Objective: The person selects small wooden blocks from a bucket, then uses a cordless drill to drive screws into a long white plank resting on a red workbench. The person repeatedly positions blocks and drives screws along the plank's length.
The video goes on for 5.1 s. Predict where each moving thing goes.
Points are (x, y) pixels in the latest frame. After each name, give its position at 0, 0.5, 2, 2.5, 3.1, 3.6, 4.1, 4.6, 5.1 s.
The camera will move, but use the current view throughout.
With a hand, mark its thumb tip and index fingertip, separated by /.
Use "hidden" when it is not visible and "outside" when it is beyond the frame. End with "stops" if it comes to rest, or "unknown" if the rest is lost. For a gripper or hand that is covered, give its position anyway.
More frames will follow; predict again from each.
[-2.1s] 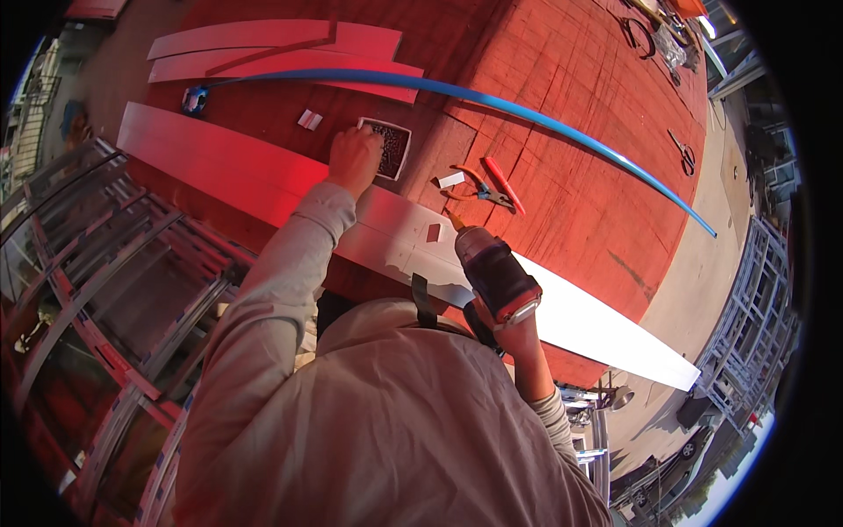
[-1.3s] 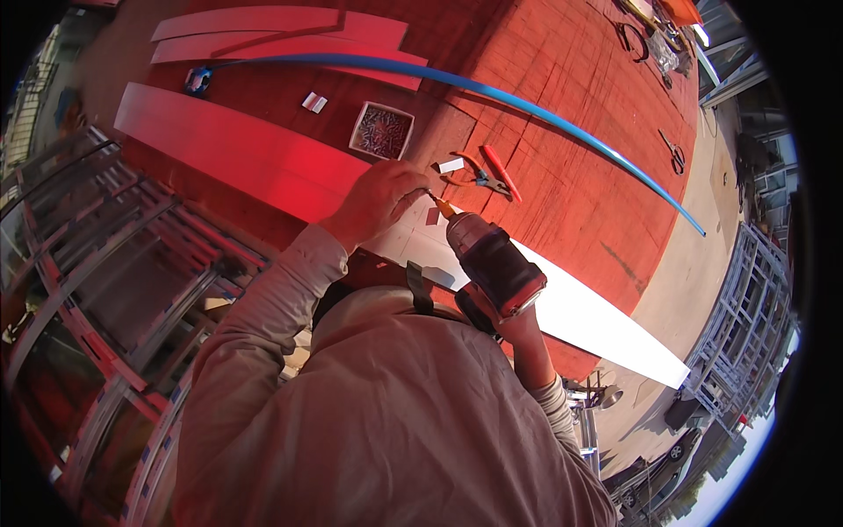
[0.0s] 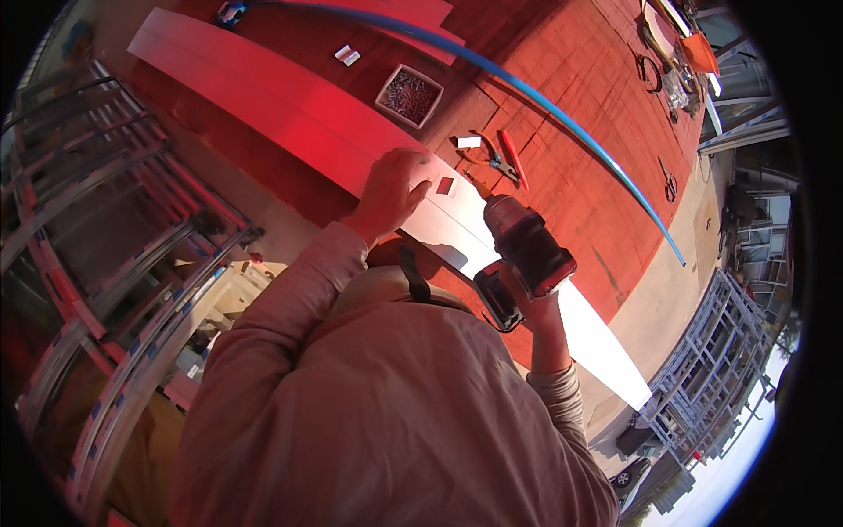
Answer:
cordless drill: (527, 246) (527, 230) (509, 218) (508, 218) (508, 215) (497, 200) (500, 205) (505, 194) (502, 204)
left hand: (431, 180)/(426, 163) (449, 197)/(442, 189) (438, 191)/(432, 189) (438, 190)/(432, 190) (438, 189)/(432, 187) stops
right hand: (501, 270)/(503, 252) (511, 251)/(516, 223) (501, 244)/(501, 224) (500, 244)/(499, 224) (502, 241)/(507, 229) (501, 225)/(500, 214) (502, 227)/(495, 193) (508, 220)/(505, 196) (505, 223)/(496, 188)

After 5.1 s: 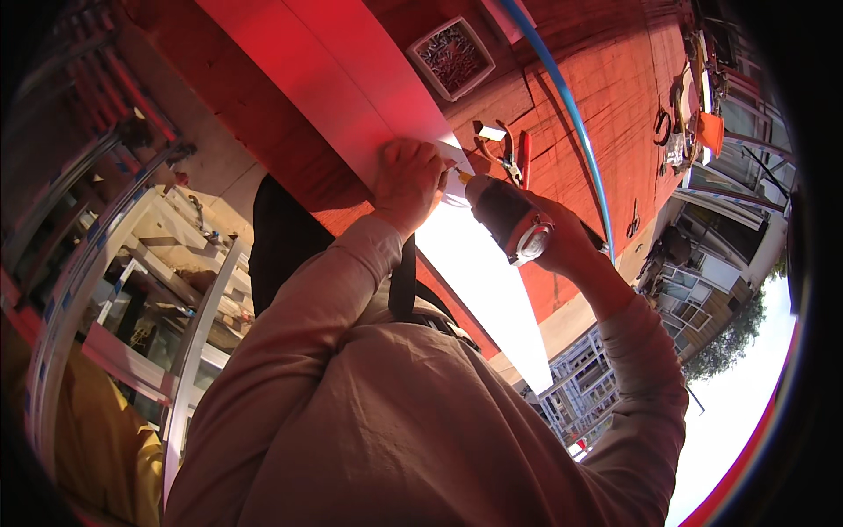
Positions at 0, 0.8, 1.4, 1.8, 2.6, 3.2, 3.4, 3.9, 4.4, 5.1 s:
cordless drill: (510, 219) (505, 214) (502, 215) (532, 244) (491, 295) (439, 317) (405, 323) (386, 330) (389, 308) (402, 315)
left hand: (441, 173)/(442, 169) (442, 171)/(438, 170) (439, 169)/(441, 166) (432, 167)/(430, 161) (421, 158)/(401, 155) (436, 82)/(429, 78) (435, 47)/(437, 47) (445, 55)/(447, 43) (444, 186)/(441, 196) (431, 189)/(441, 166)
right hand: (508, 241)/(508, 198) (500, 239)/(503, 194) (498, 235)/(503, 192) (524, 264)/(533, 219) (470, 312)/(480, 289) (407, 328)/(424, 311) (372, 331)/(384, 314) (346, 334)/(367, 320) (346, 305)/(371, 290) (361, 308)/(386, 295)

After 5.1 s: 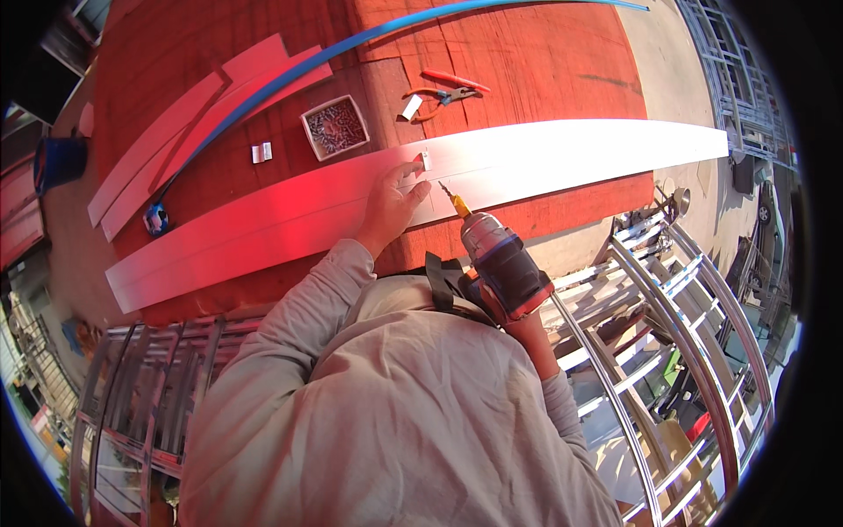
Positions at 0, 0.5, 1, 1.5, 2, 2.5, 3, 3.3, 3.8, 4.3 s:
cordless drill: (504, 265) (519, 264) (514, 260) (501, 224) (486, 194) (489, 191) (486, 187) (480, 186) stops
small dark screw: (443, 187) (464, 192) (458, 190) (446, 175) (434, 168) (436, 170) (432, 170) (431, 168) hidden hidden
left hand: (430, 186)/(419, 166) (427, 177)/(424, 149) (426, 178)/(423, 150) (415, 172)/(405, 143) (419, 171)/(407, 144) stops
right hand: (476, 290)/(480, 267) (492, 288)/(497, 269) (488, 286)/(494, 266) (486, 249)/(489, 225) (479, 221)/(488, 198) (489, 223)/(491, 201) (491, 217)/(488, 193) (488, 210)/(484, 188) (482, 202)/(480, 177) (479, 209)/(487, 187)

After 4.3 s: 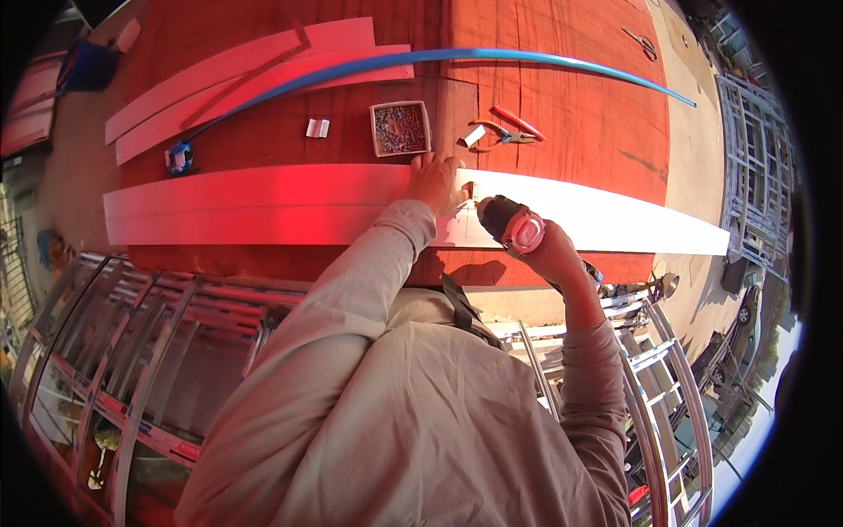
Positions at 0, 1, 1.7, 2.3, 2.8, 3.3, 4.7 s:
cordless drill: (512, 224) (526, 282) (527, 278) (523, 285) (528, 287) (525, 279) (517, 242)
left hand: (463, 194)/(459, 166) (451, 251)/(459, 240) (378, 133)/(379, 125) (399, 130)/(398, 126) (424, 163)/(429, 162) (460, 197)/(467, 202) (419, 153)/(416, 153)
right hand: (510, 248)/(520, 230) (510, 306)/(521, 283) (512, 303)/(525, 276) (503, 313)/(514, 287) (503, 311)/(511, 291) (499, 301)/(501, 285) (499, 270)/(497, 247)

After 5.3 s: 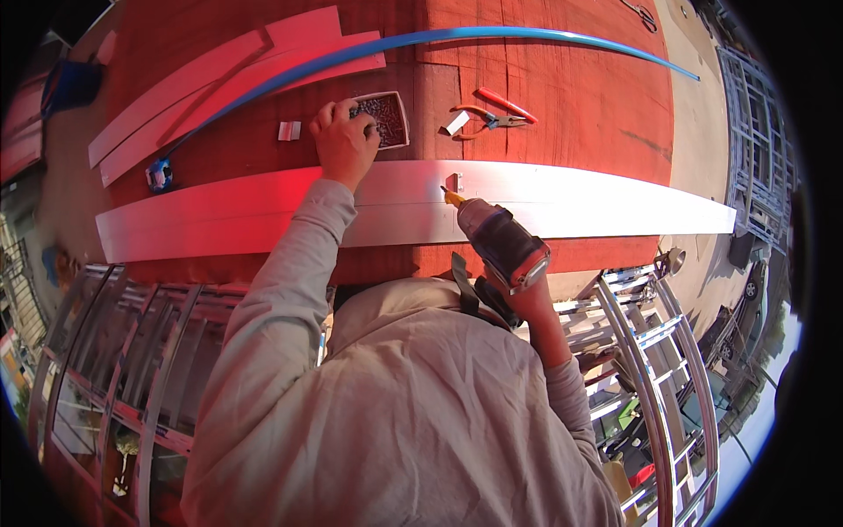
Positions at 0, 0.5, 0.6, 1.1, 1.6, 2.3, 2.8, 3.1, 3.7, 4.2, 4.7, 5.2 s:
cordless drill: (503, 244) (506, 261) (505, 263) (501, 275) (494, 290) (523, 282) (526, 274) (528, 277) (533, 294) (544, 277) (544, 262) (542, 252)
small metal angle bracket: (456, 123) (456, 123) (456, 123) (456, 123) (456, 123) (456, 123) (456, 123) (456, 123) (456, 118) (453, 119) (452, 228) (452, 224)
small dark screw: hidden (429, 199) (433, 203) (435, 209) (430, 226) (477, 211) (478, 206) (484, 209) (498, 228) (498, 216) (490, 206) (478, 205)
left hand: (370, 129)/(370, 126) (421, 191)/(426, 203) (427, 198)/(432, 208) (430, 205)/(435, 208) (427, 222)/(430, 226) (453, 186)/(442, 182) (454, 182)/(442, 181) (457, 181)/(443, 177) (450, 123)/(448, 108) (447, 122)/(447, 105) (443, 226)/(445, 219) (449, 231)/(436, 219)
right hand: (481, 271)/(482, 247) (480, 285)/(486, 266) (481, 287)/(485, 266) (477, 299)/(482, 277) (475, 312)/(480, 289) (494, 305)/(504, 286) (497, 298)/(506, 278) (499, 298)/(510, 278) (505, 313)/(516, 296) (520, 298)/(529, 282) (523, 287)/(530, 270) (520, 279)/(525, 259)

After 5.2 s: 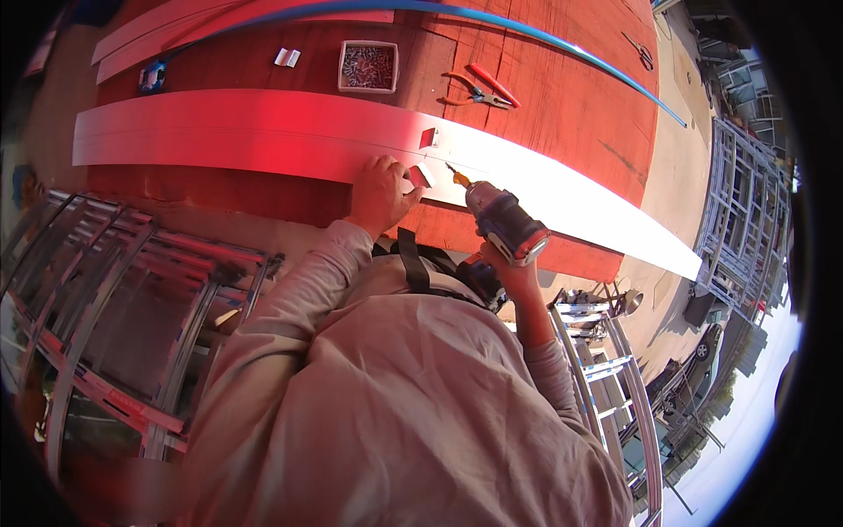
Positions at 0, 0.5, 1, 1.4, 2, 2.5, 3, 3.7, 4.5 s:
cordless drill: (507, 224) (523, 183) (523, 164) (519, 164) (513, 165) (511, 164) (509, 163) (505, 162) (499, 155)
left hand: (415, 189)/(404, 173) (430, 180)/(422, 176) (427, 179)/(419, 178) (428, 178)/(421, 181) (427, 178)/(420, 176) (426, 177)/(419, 179) (427, 177)/(421, 173) stops
right hand: (481, 249)/(489, 230) (511, 213)/(508, 198) (522, 193)/(513, 180) (523, 195)/(510, 184) (525, 197)/(510, 185) (525, 196)/(506, 182) (521, 196)/(504, 178) (518, 191)/(503, 164) (512, 180)/(506, 165)

